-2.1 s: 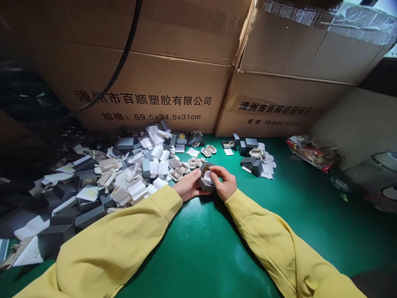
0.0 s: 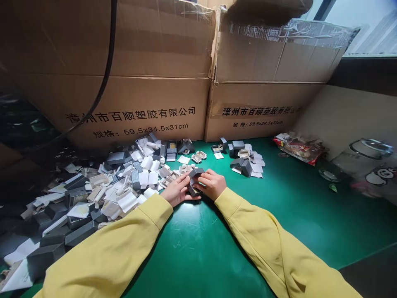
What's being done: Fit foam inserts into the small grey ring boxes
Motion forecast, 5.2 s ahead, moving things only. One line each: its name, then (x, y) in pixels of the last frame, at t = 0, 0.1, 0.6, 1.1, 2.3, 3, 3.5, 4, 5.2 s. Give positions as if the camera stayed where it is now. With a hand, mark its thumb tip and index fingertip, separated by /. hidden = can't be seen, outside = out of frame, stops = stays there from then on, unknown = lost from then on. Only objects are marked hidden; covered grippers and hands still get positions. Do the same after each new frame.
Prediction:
right hand: (194, 183)/(193, 181) (193, 183)/(194, 182) (193, 182)/(198, 185) (194, 184)/(197, 186) (196, 181)/(199, 185) (196, 181)/(200, 186) (196, 182)/(198, 185) (196, 181)/(198, 185) (196, 179)/(196, 181)

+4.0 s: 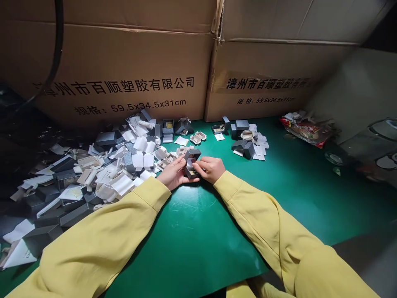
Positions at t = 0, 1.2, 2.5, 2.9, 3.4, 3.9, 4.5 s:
small grey ring box: (192, 164) (193, 163) (190, 163) (180, 157) (192, 170) (190, 167) (187, 163)
white foam ring insert: (182, 151) (182, 151) (182, 151) (182, 151) (182, 151) (199, 146) (194, 154)
left hand: (188, 160)/(192, 153) (189, 160)/(193, 154) (186, 160)/(190, 154) (174, 155)/(179, 147) (187, 164)/(196, 159) (187, 163)/(193, 159) (182, 158)/(189, 153)
right hand: (193, 164)/(195, 168) (194, 162)/(194, 163) (191, 164)/(190, 163) (200, 154)/(198, 148) (194, 156)/(190, 147) (214, 140)/(213, 137) (204, 151)/(200, 141)

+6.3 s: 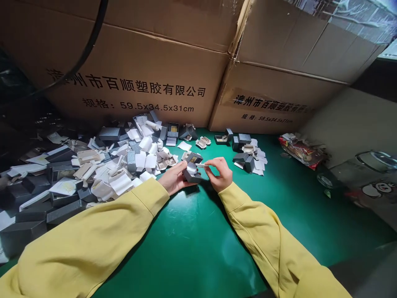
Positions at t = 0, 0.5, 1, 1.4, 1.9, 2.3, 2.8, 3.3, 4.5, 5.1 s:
small grey ring box: (192, 168) (194, 170) (197, 171) (198, 172) (198, 173) (199, 178) (193, 167) (192, 167) (190, 165) (181, 161)
right hand: (207, 167)/(204, 165) (208, 167)/(202, 163) (207, 166)/(202, 165) (207, 164)/(208, 162) (207, 166)/(205, 162) (204, 167)/(202, 166) (192, 188)/(191, 176) (189, 187)/(188, 175) (194, 175)/(193, 170) (203, 163)/(196, 160)

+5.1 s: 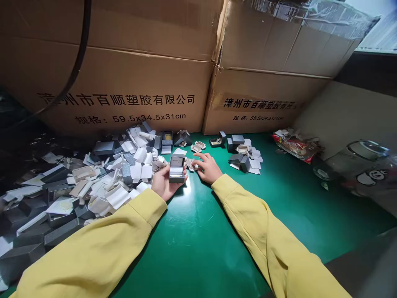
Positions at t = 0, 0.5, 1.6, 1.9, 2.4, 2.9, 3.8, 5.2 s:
small grey ring box: (177, 169) (175, 169) (178, 173) (179, 173) (182, 176) (185, 177) (187, 179) (194, 176)
white foam ring insert: (191, 165) (198, 163) (197, 174) (196, 175) (197, 175) (199, 177) (198, 179) (199, 173)
left hand: (172, 165)/(182, 162) (171, 166)/(184, 165) (175, 167)/(185, 165) (175, 167)/(186, 165) (177, 168)/(187, 166) (181, 170)/(191, 166) (183, 172)/(193, 168) (194, 180)/(193, 166)
right hand: (200, 168)/(193, 165) (205, 166)/(204, 169) (204, 174)/(205, 167) (205, 176)/(199, 171) (197, 184)/(197, 171) (200, 184)/(198, 171) (199, 185)/(196, 171) (196, 180)/(199, 169)

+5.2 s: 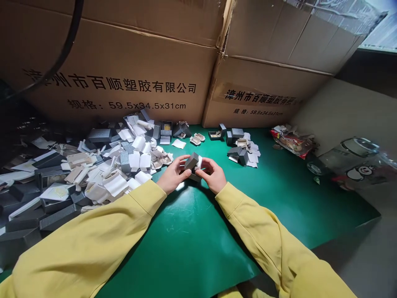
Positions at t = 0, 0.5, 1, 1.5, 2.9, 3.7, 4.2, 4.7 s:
white foam ring insert: (198, 164) (197, 168) (193, 171) (193, 172) (194, 173) hidden hidden hidden
right hand: (195, 171)/(198, 160) (194, 176)/(198, 164) (195, 177)/(194, 176) (194, 178)/(194, 176) (193, 175)/(197, 168) (194, 176)/(190, 172) (193, 175)/(191, 174) (192, 177)/(187, 173)

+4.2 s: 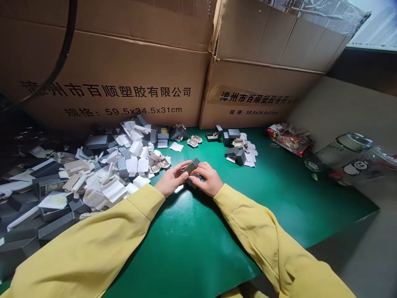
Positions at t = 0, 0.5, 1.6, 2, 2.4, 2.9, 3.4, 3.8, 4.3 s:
small grey ring box: (192, 172) (188, 168) (191, 177) (190, 176) (189, 178) (194, 182) (190, 182) (194, 182) (195, 181)
left hand: (191, 173)/(193, 162) (188, 171)/(188, 160) (186, 174)/(192, 164) (191, 176)/(190, 170) (189, 178)/(190, 173) (192, 183)/(190, 182) (187, 177)/(190, 176) (189, 178)/(195, 174) (192, 178)/(197, 176)
right hand: (191, 177)/(189, 176) (189, 179)/(185, 176) (190, 174)/(193, 182) (193, 171)/(192, 180) (190, 177)/(195, 184) (194, 175)/(192, 175) (193, 177)/(193, 172) (196, 175)/(195, 168) (196, 172)/(196, 169)

